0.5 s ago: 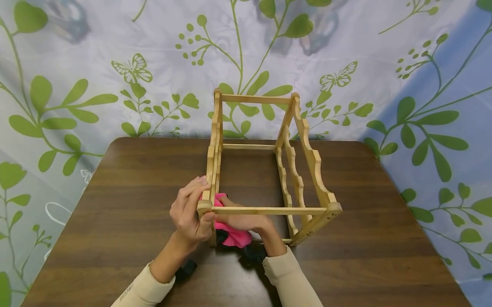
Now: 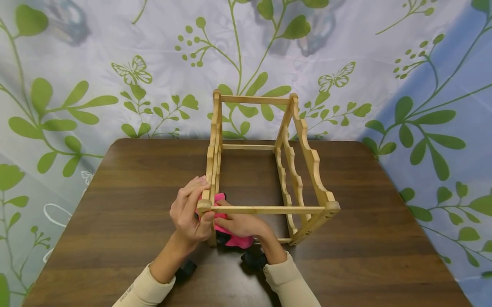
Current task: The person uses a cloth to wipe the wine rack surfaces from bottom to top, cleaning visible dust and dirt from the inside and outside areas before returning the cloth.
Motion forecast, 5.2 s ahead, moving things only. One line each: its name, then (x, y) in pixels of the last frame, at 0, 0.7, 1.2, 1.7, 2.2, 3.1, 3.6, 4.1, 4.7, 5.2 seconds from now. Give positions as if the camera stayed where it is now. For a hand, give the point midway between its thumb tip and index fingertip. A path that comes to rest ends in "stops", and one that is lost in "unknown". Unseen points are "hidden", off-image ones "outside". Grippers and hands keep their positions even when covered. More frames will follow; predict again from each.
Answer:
pink cleaning cloth: (231, 229) (227, 233) (246, 230) (254, 238) (419, 227) (339, 203) (334, 211) (312, 233) (299, 247) (294, 249)
left hand: (211, 199) (213, 198) (212, 198) (213, 199) (214, 197) (263, 226) (294, 213) (294, 210) (294, 211) (281, 206)
right hand: (212, 215) (229, 242) (258, 241) (268, 251) (413, 230) (344, 211) (337, 214) (316, 229) (305, 237) (301, 238)

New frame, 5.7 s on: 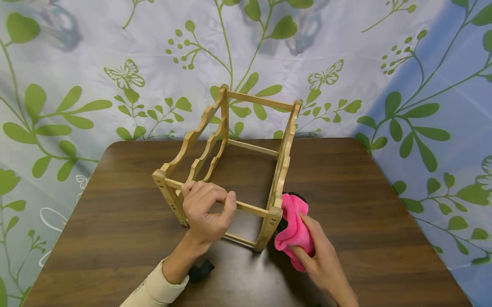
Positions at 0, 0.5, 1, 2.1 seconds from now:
pink cleaning cloth: (293, 229) (296, 229) (294, 240) hidden
left hand: (232, 199) (210, 193) (243, 213) unknown
right hand: (298, 233) (301, 236) (282, 239) unknown

